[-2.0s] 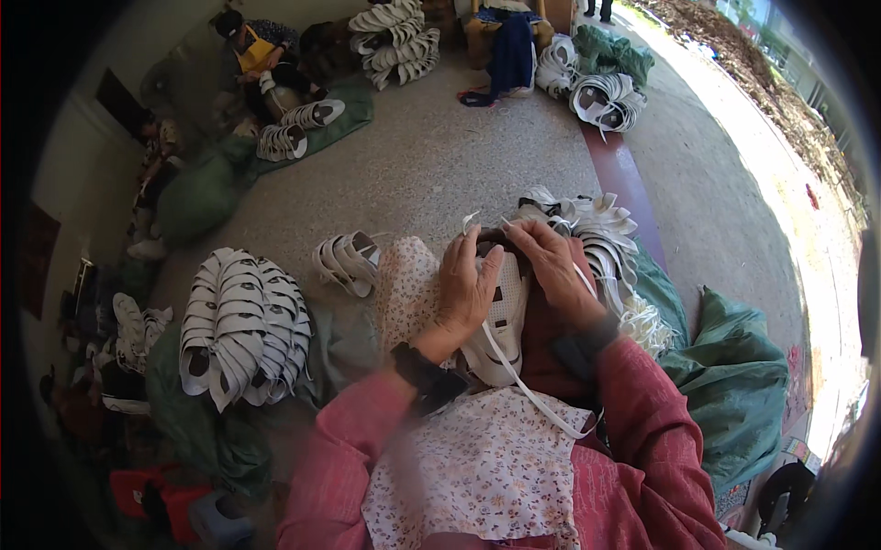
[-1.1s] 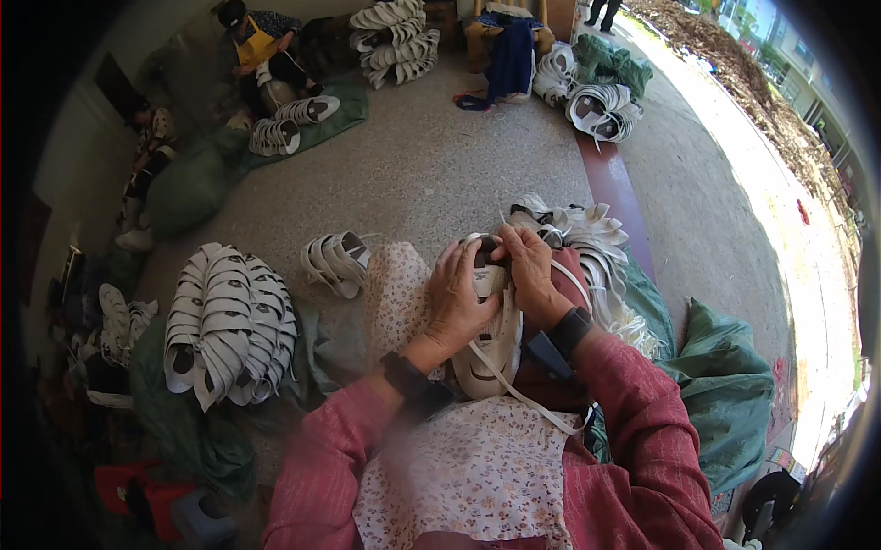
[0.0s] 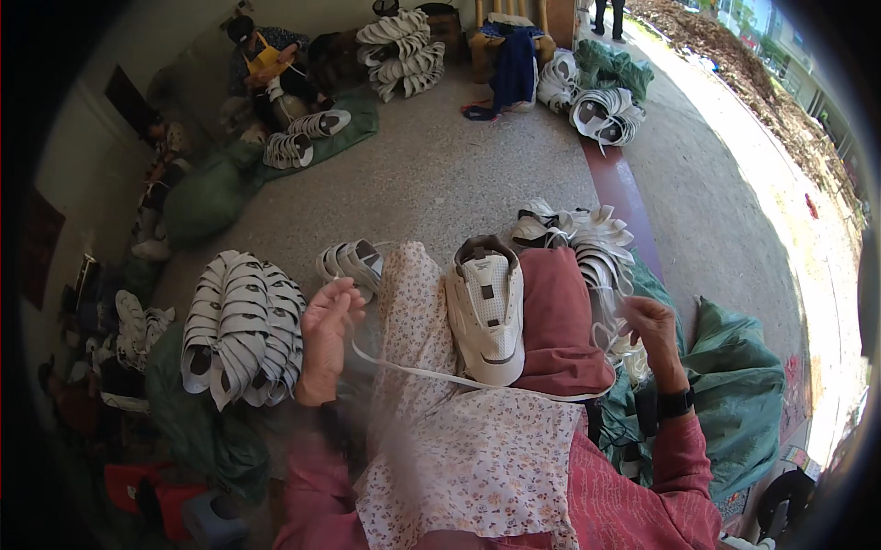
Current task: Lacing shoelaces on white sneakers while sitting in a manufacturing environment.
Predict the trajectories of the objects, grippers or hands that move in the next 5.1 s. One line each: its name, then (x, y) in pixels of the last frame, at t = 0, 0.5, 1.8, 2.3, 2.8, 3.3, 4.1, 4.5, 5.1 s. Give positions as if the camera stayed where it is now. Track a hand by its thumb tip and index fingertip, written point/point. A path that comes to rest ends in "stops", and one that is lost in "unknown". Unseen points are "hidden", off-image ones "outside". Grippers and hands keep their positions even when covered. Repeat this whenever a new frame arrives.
flat white shoelace: (482, 385) (460, 383) (454, 381) (454, 382) (456, 382) (458, 383) (449, 375) (507, 321) (487, 311)
left hand: (344, 298)/(347, 284) (494, 332)/(494, 311) (494, 335)/(491, 324) (493, 332)/(491, 325) (494, 335)/(491, 321) (488, 337)/(484, 320) (365, 320)/(357, 309) (487, 330)/(468, 326) (238, 373)/(245, 379)
right hand: (624, 306)/(619, 305) (524, 325)/(523, 318) (520, 332)/(519, 327) (518, 329)/(517, 323) (517, 327)/(518, 319) (510, 326)/(511, 320) (525, 329)/(527, 310) (537, 337)/(545, 335) (652, 279)/(650, 299)

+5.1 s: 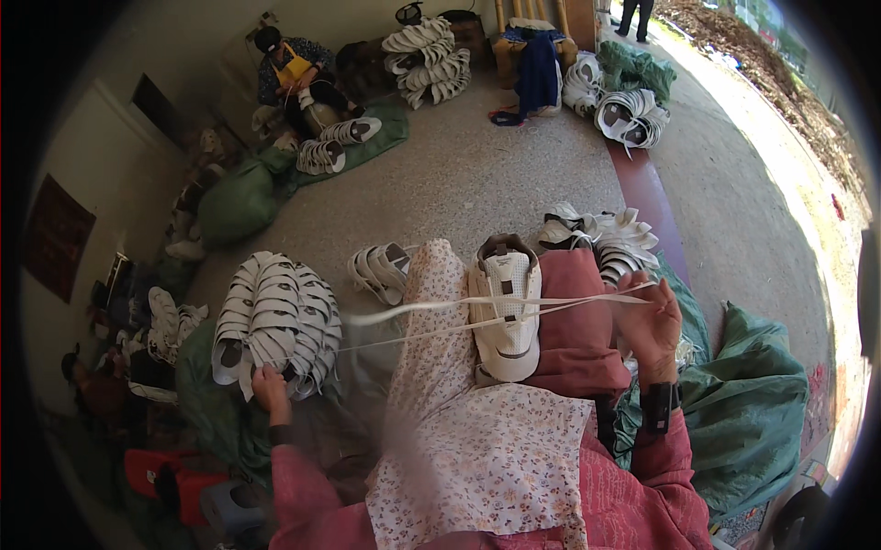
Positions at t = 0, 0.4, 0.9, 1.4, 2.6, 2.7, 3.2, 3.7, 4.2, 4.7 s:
flat white shoelace: (507, 309) (506, 321) (516, 319) (512, 320) (534, 326) (532, 324) (529, 321) (494, 324) (489, 327) (513, 321)
left hand: (270, 361)/(276, 367) (242, 385)/(242, 383) (167, 383)/(171, 379) (392, 296)/(401, 285) (524, 322)/(524, 313) (524, 316)/(524, 310) (524, 314)/(528, 309) (322, 257)/(324, 251) (440, 309)/(447, 299) (462, 306)/(459, 309)
right hand: (668, 281)/(665, 301) (771, 320)/(769, 316) (726, 340)/(725, 331) (672, 296)/(667, 289) (545, 321)/(536, 301) (544, 319)/(535, 302) (540, 318)/(542, 306) (532, 320)/(532, 304) (521, 316)/(528, 305) (655, 274)/(639, 282)

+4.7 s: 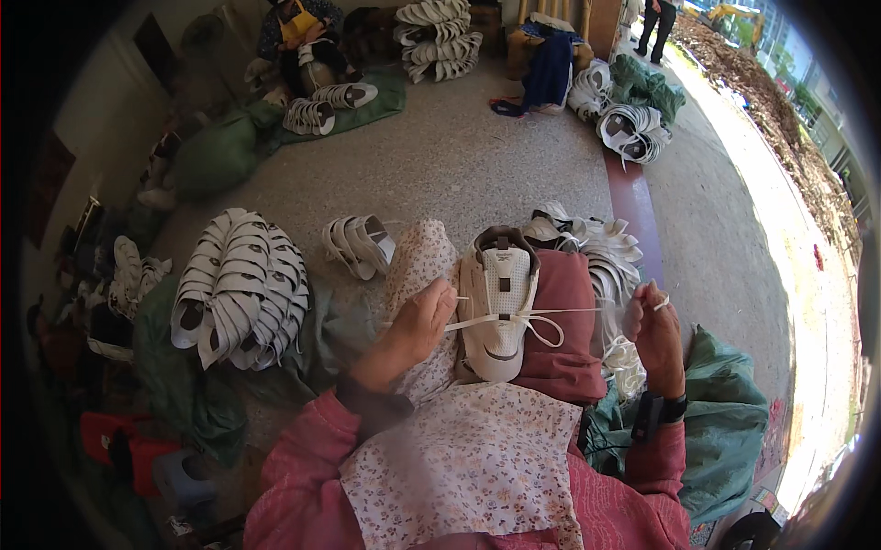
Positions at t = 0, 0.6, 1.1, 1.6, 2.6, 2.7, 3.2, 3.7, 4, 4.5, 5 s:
flat white shoelace: (507, 318) (500, 318) (501, 317) (498, 319) (533, 309) (525, 310) (506, 320) (500, 318) (519, 320) stops
left hand: (455, 295)/(449, 298) (477, 324)/(468, 325) (483, 317)/(476, 318) (480, 315)/(482, 295) (512, 315)/(508, 297) (520, 313)/(513, 295) (351, 215)/(372, 247) (367, 235)/(396, 240) (495, 289)/(512, 292) (505, 290)/(516, 284) (501, 296)/(508, 300)
right hand: (653, 291)/(636, 295) (522, 326)/(526, 320) (519, 330)/(525, 327) (509, 302)/(508, 297) (605, 234)/(597, 245) (560, 296)/(561, 298) (670, 274)/(664, 288) (662, 275)/(659, 261) (537, 286)/(533, 280) (511, 275)/(507, 274) (507, 288)/(500, 284)

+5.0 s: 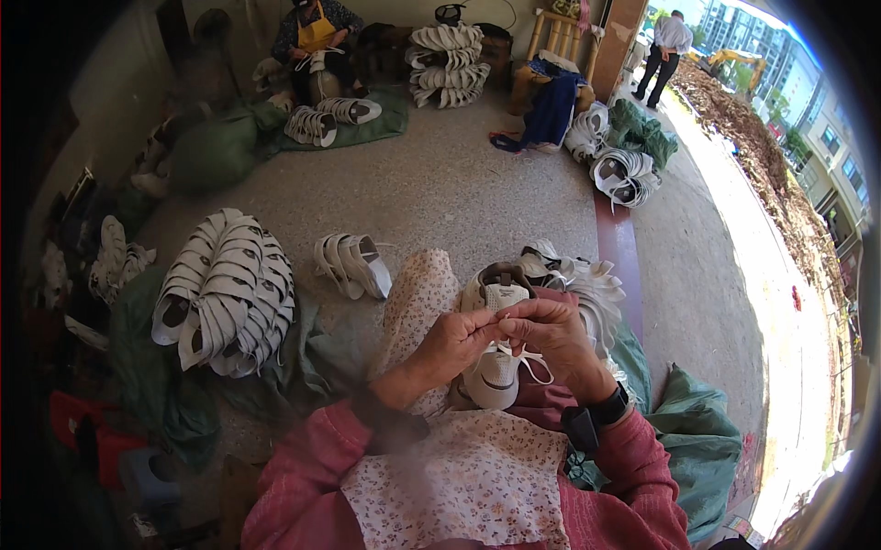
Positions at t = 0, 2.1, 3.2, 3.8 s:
flat white shoelace: (512, 352) (607, 271) (607, 263) (609, 257)
left hand: (503, 328)/(508, 332) (480, 351)/(484, 344) stops
right hand: (510, 321)/(503, 317) (768, 108)/(756, 79) (798, 71)/(777, 57) (797, 89)/(778, 72)

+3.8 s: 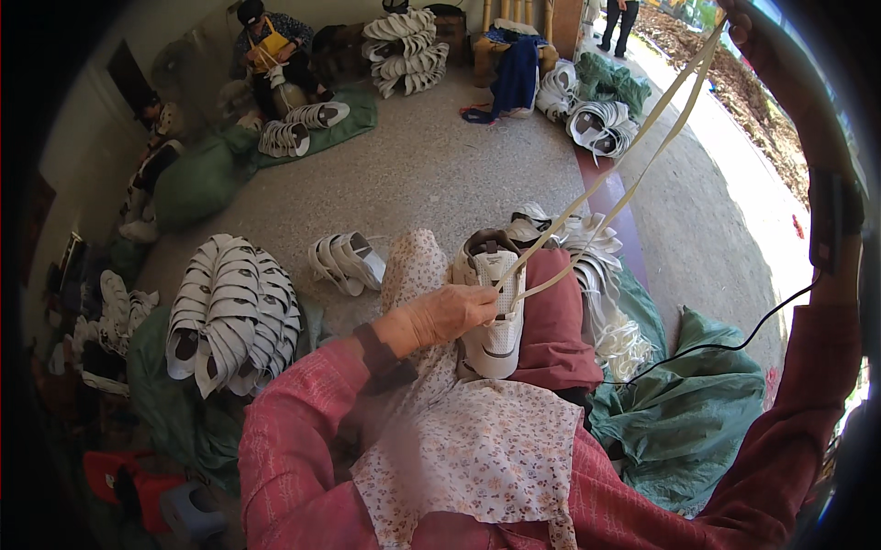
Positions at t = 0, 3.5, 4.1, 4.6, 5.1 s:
flat white shoelace: (581, 203) hidden (346, 27) (539, 129) (593, 176)
left hand: (484, 319)/(486, 317) (505, 320)/(497, 273) (522, 310)/(518, 292) (477, 333)/(475, 298) (541, 365)/(544, 337)

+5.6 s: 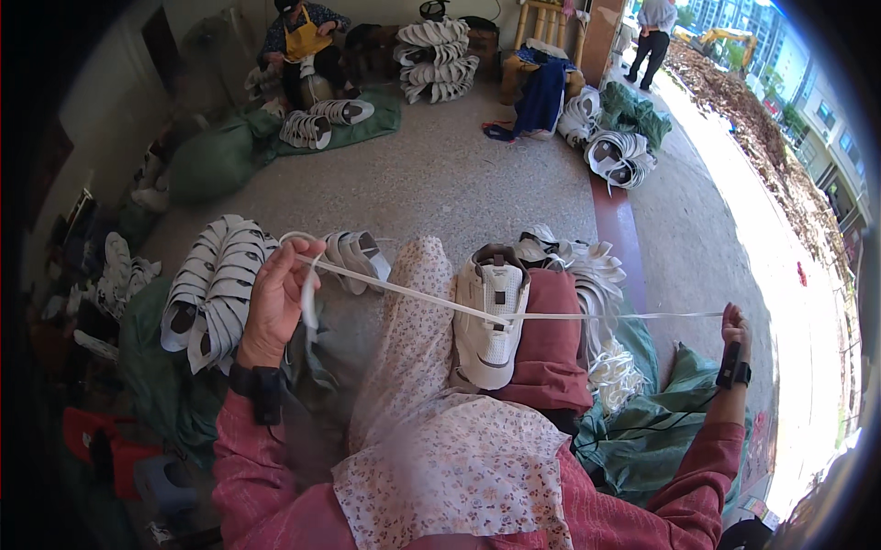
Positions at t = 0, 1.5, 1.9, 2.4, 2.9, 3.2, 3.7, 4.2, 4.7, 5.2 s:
flat white shoelace: (498, 319) (489, 324) (514, 327) (477, 305) (474, 320) (466, 322) (466, 293) (515, 315) (482, 315) (395, 319)
left hand: (289, 252)/(310, 257) (502, 316)/(507, 311) (505, 321)/(507, 315) (334, 174)/(329, 173) (395, 316)/(401, 328) (450, 333)/(465, 337) (455, 323)/(471, 305) (429, 311)/(453, 303) (261, 243)/(271, 239) (175, 260)/(185, 250)
right hand: (729, 307)/(728, 303) (521, 330)/(519, 306) (522, 326)/(526, 311) (518, 320)/(521, 309) (517, 310)/(520, 304) (497, 313)/(503, 308) (495, 306)/(494, 297) (707, 293)/(701, 297) (593, 321)/(592, 315) (483, 327)/(483, 319)

